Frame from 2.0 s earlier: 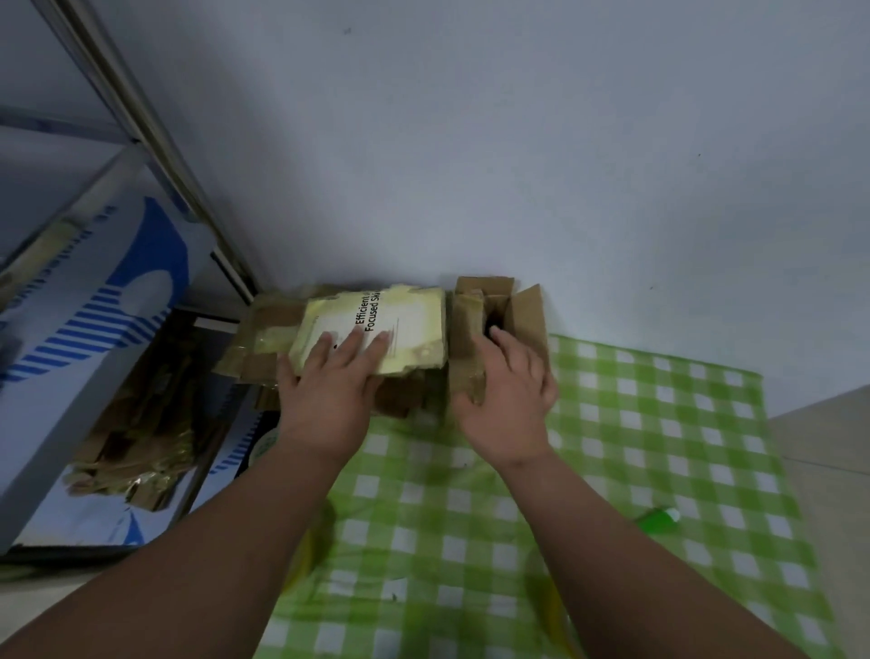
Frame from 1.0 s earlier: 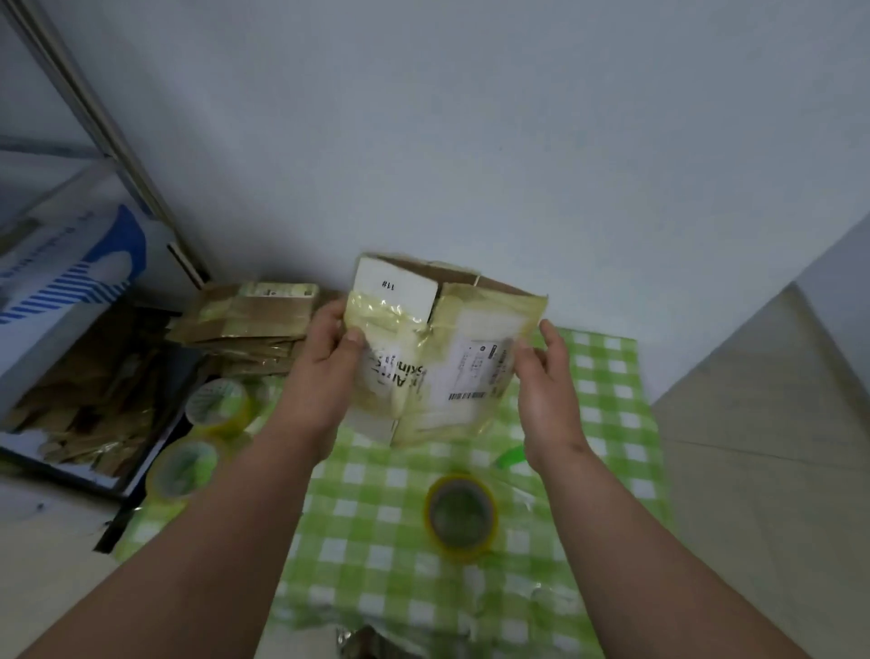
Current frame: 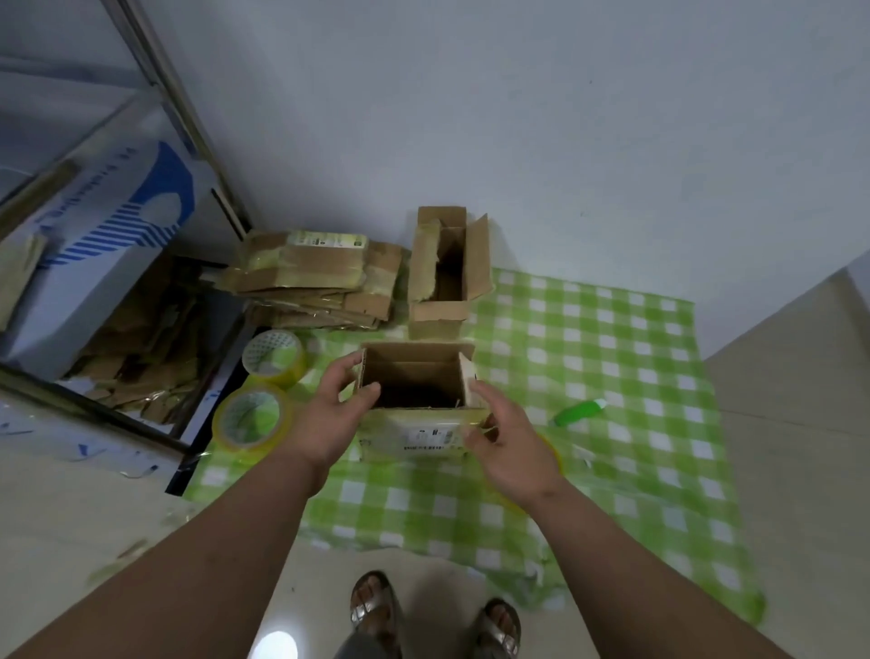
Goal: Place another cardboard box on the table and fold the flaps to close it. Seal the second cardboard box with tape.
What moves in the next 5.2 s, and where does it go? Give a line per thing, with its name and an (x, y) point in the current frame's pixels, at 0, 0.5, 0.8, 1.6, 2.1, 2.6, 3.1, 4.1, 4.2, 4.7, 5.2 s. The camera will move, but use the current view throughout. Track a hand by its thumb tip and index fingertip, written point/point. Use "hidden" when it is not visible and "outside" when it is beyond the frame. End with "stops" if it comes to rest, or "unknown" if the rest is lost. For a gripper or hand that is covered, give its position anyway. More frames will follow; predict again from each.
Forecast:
yellow tape roll: (527, 473) (527, 473) (527, 473) (527, 473) (527, 473) (527, 473) (527, 473) (517, 390) (514, 372) (483, 345) (440, 363)
left hand: (384, 378)/(374, 347) (409, 425)/(382, 380) (373, 403)/(361, 360) (371, 393)/(376, 357) (367, 389)/(385, 366) (398, 407)/(392, 354) (406, 403)/(406, 361) (418, 387)/(422, 368) (431, 371)/(435, 356) (468, 340)/(466, 334) (403, 303)/(401, 317)
right hand: (461, 424)/(467, 377) (444, 419)/(455, 386) (452, 400)/(483, 327) (452, 399)/(463, 379) (452, 397)/(459, 376) (446, 404)/(447, 364) (479, 409)/(482, 383) (539, 384)/(533, 400) (536, 367)/(533, 385) (493, 339)/(496, 355) (447, 355)/(458, 377)

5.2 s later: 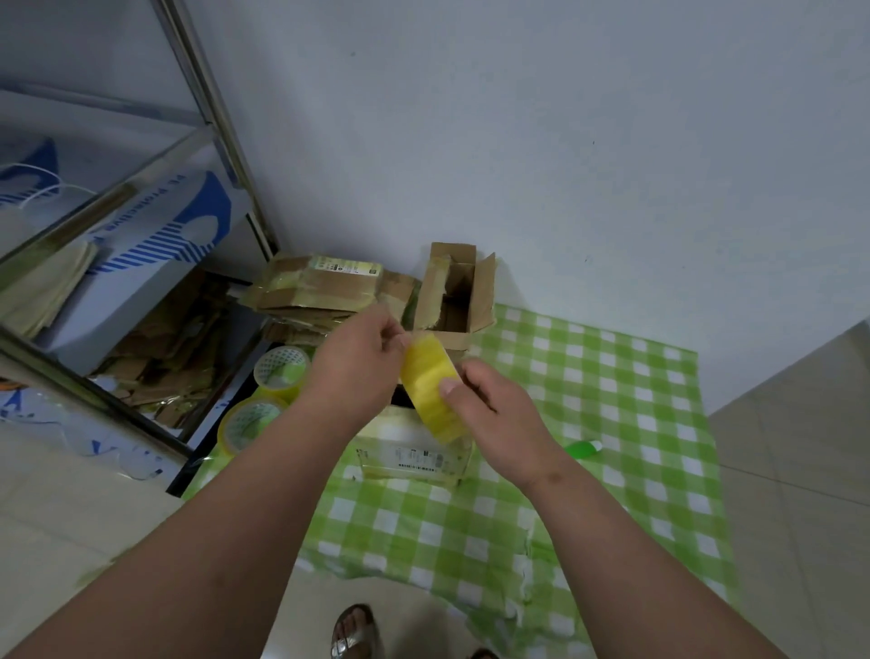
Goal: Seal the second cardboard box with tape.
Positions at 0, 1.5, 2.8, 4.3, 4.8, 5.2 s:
yellow tape roll: (434, 387) (462, 388) (442, 396) (460, 405) stops
left hand: (402, 328)/(399, 340) (337, 380)/(338, 387) (333, 388)/(329, 389) (346, 426)/(348, 419) (366, 400)/(352, 417) (408, 434)/(383, 380)
right hand: (437, 378)/(446, 400) (454, 358)/(468, 376) (435, 353)/(448, 381) (452, 379)/(472, 397) (447, 381)/(458, 396) (456, 377)/(463, 398)

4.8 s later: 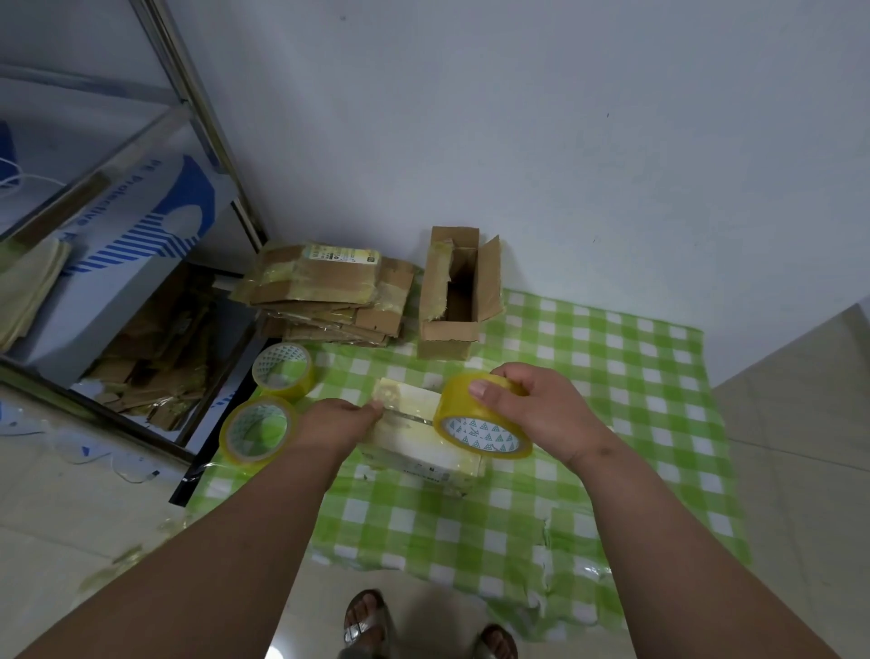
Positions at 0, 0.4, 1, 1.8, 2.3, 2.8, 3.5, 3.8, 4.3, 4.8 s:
white and yellow cardboard box: (426, 435) (435, 437) (437, 436) (442, 433) (440, 427) (443, 428) (456, 421) (471, 409) (463, 400) (461, 404)
yellow tape roll: (484, 414) (487, 414) (524, 434) (532, 459) (532, 456) (529, 463) (540, 489) (534, 489) (518, 501) (517, 521)
left hand: (377, 399)/(362, 416) (427, 435)/(394, 378) (432, 446)/(409, 371) (448, 455)/(430, 383) (499, 478)/(469, 395) (476, 448)/(432, 377) (484, 442)/(432, 366) (485, 408)/(459, 366) (490, 448)/(481, 389) (487, 442)/(474, 385)
right hand: (469, 380)/(479, 394) (478, 376)/(484, 396) (522, 396)/(554, 427) (514, 421)/(535, 446) (514, 416)/(519, 428) (519, 423)/(521, 435) (537, 462)/(559, 472) (543, 480)/(536, 475) (520, 499)/(508, 497) (515, 505)/(522, 528)

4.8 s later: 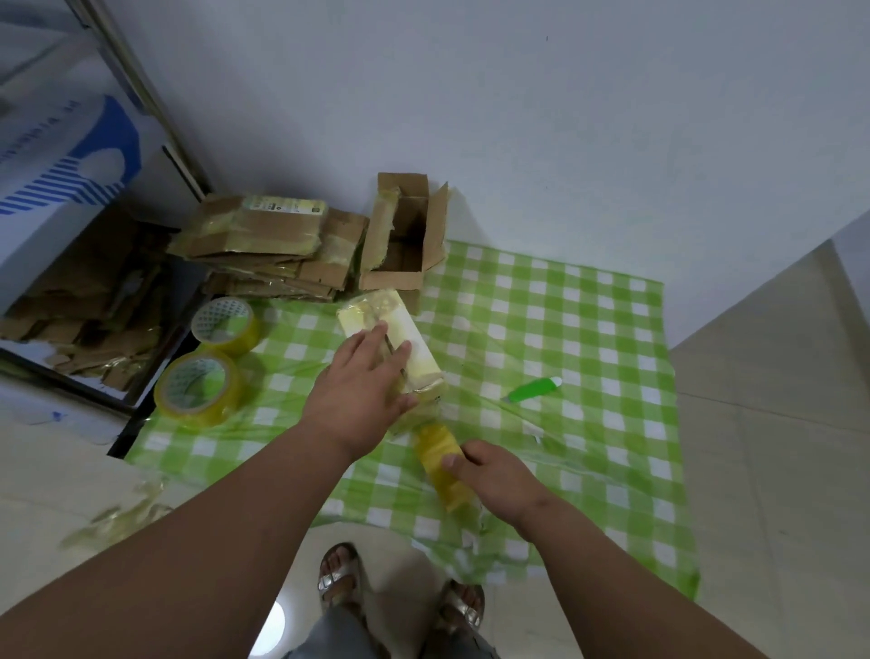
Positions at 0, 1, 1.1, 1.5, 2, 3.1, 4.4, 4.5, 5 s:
yellow tape roll: (443, 466) (458, 448) (458, 448) (458, 448) (455, 449) (448, 468) (439, 468) (441, 469) (445, 475)
green utility knife: (533, 390) (537, 389) (535, 388) (528, 407) (499, 395) (455, 421) (492, 399) (497, 403) hidden
left hand: (415, 390)/(405, 333) (432, 423)/(396, 373) (436, 437)/(394, 375) (417, 436)/(372, 433) (434, 437)/(407, 423) (425, 439)/(424, 433) (420, 438)/(420, 438) (422, 438)/(422, 438) (420, 446)/(419, 448)
right hand: (443, 451)/(451, 473) (540, 424)/(523, 386) (543, 421)/(523, 389) (532, 415)/(526, 403) (481, 407)/(476, 392) (448, 428)/(442, 420) (486, 395)/(487, 394) (492, 400)/(488, 394) (465, 420)/(460, 408)

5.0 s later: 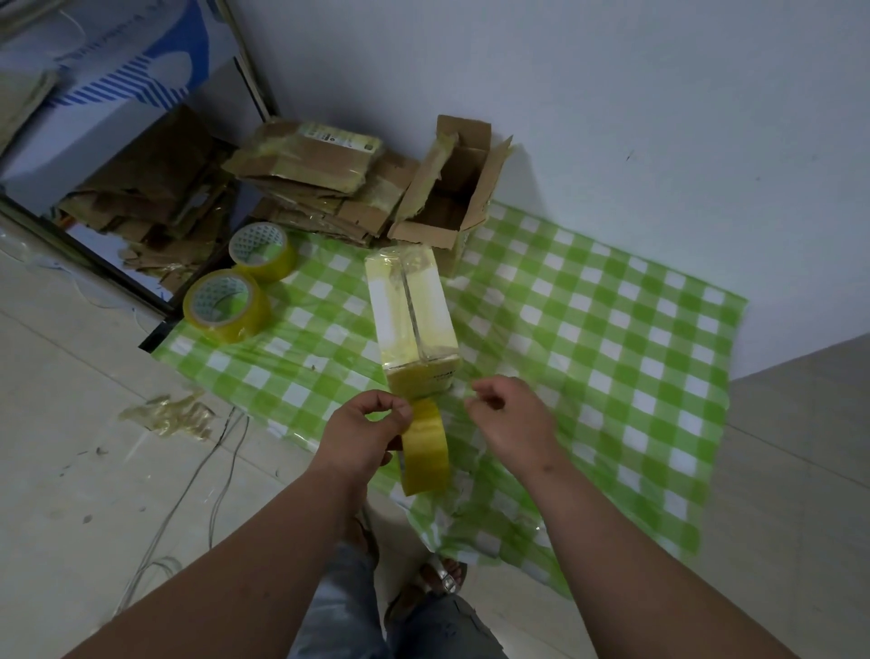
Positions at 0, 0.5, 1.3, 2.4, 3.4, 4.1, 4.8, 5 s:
yellow tape roll: (424, 446) (421, 457) (460, 436) (486, 417) (486, 332) (544, 345) (516, 352) (503, 356)
left hand: (409, 410)/(407, 412) (406, 405)/(399, 396) (414, 385)/(427, 320) (458, 355)/(452, 372) (417, 299)/(411, 319) (358, 347)/(352, 365) (369, 362)/(367, 378) (375, 354)/(374, 374)
right hand: (464, 396)/(464, 383) (433, 410)/(436, 417) (468, 396)/(472, 404) (461, 392)/(471, 338) (508, 322)/(514, 338) (518, 308)/(550, 330) (496, 315)/(519, 336) (485, 321)/(496, 336)

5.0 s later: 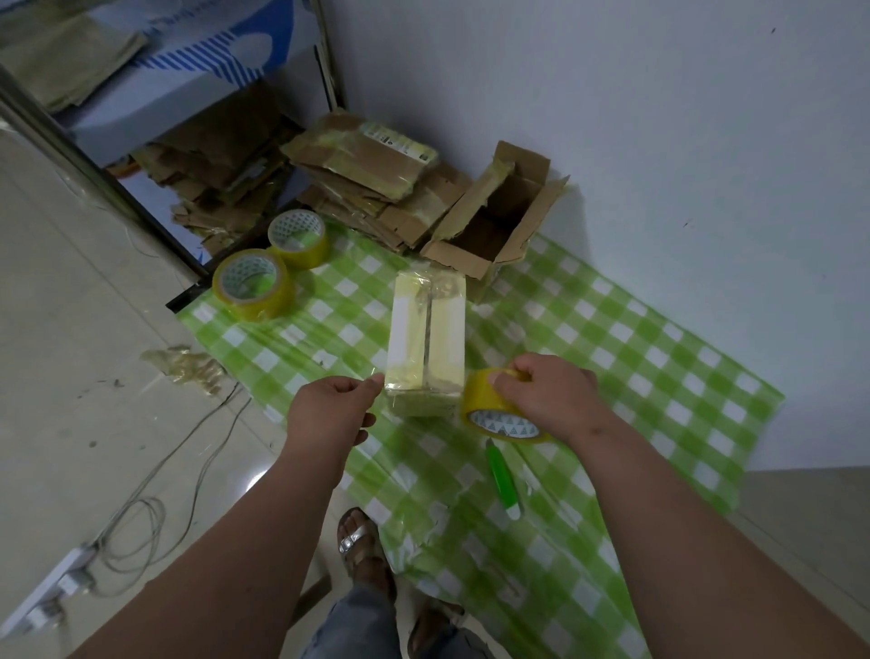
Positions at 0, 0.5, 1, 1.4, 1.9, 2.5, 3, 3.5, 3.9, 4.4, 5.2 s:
white and yellow cardboard box: (427, 342) (435, 341) (441, 337) (440, 335) (439, 334) (436, 335) (434, 337) (441, 331) (442, 337) stops
yellow tape roll: (506, 405) (493, 406) (492, 398) (485, 398) (484, 395) (480, 400) (486, 405) (454, 429) (428, 433) (422, 434) (431, 438)
left hand: (379, 371)/(374, 390) (376, 381)/(390, 380) (398, 388)/(404, 346) (399, 384)/(408, 342) (411, 382)/(409, 341) (409, 377)/(409, 336) (422, 383)/(406, 344) (437, 394)/(389, 317) (419, 382)/(393, 304) (416, 375)/(395, 296) (416, 393)/(383, 317)
right hand: (496, 364)/(504, 382) (490, 375)/(469, 390) (459, 399)/(475, 389) (446, 395)/(475, 392) (437, 392)/(476, 395) (446, 392)/(472, 394) (449, 403)/(471, 392) (430, 428)/(441, 389) (428, 423)/(433, 408) (432, 425)/(419, 413) (437, 432)/(430, 423)

